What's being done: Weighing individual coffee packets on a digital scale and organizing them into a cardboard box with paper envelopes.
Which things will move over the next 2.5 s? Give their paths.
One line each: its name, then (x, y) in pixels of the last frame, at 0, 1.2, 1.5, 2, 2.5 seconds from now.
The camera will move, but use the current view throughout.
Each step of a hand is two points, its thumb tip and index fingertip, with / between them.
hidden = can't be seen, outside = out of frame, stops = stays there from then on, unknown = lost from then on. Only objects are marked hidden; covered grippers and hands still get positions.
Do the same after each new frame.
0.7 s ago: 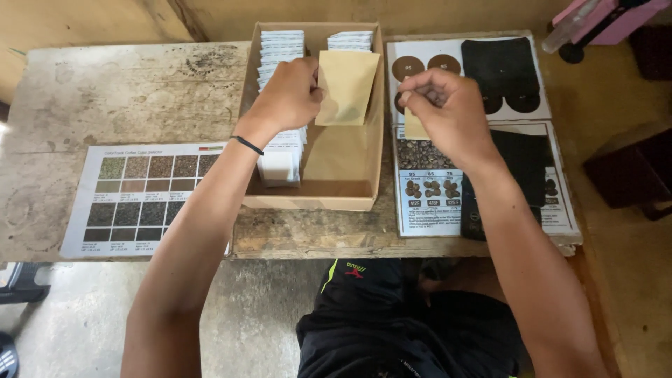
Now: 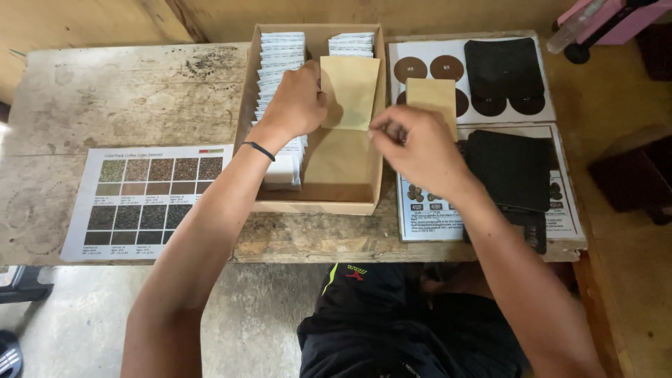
left hand: (312, 94)/(314, 96) (313, 97)/(327, 99) (317, 95)/(324, 82) (323, 94)/(327, 82) (352, 164)/(364, 136)
right hand: (372, 136)/(370, 137) (376, 120)/(367, 102) (383, 121)/(379, 118) (392, 131)/(387, 130) (448, 133)/(444, 113)

